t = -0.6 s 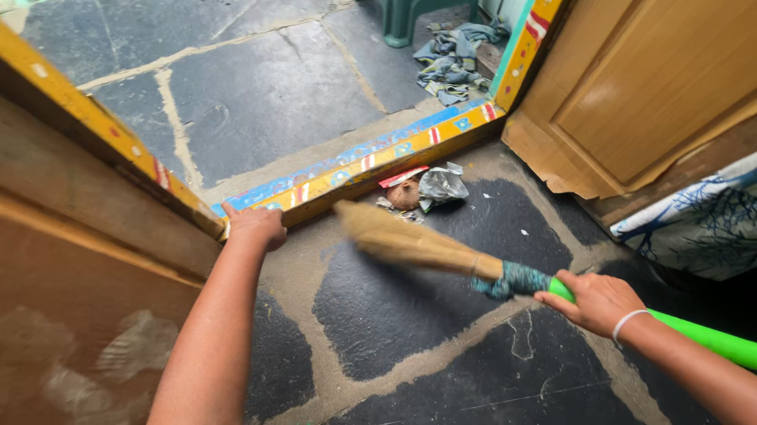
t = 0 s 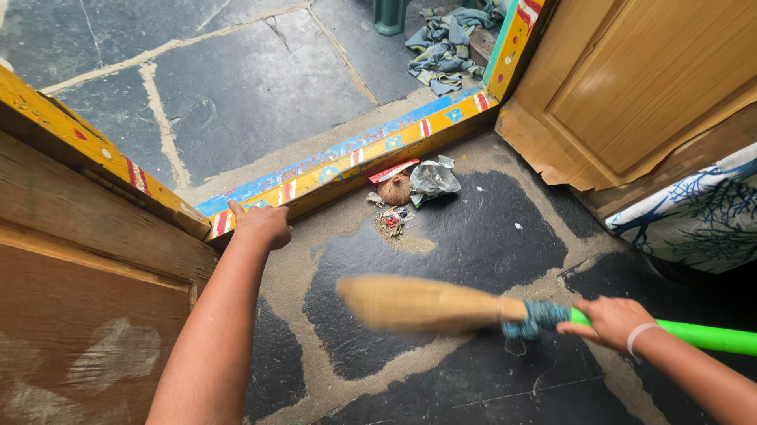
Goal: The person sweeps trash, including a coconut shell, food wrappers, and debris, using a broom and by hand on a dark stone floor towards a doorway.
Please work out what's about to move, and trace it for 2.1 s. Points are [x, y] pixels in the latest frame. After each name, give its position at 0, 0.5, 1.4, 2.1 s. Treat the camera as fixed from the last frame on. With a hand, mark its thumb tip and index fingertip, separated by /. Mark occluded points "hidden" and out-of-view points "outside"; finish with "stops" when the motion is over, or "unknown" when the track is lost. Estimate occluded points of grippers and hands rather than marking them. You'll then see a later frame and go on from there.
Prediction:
grass broom with green handle: [526, 315] [514, 261] [485, 307] [469, 366]
left hand: [277, 229]/[283, 214] [274, 232]/[278, 221] [265, 230]/[267, 218] [263, 231]/[263, 220]
right hand: [560, 329]/[583, 317] [537, 277]/[571, 298] [514, 336]/[532, 306] [496, 381]/[494, 332]

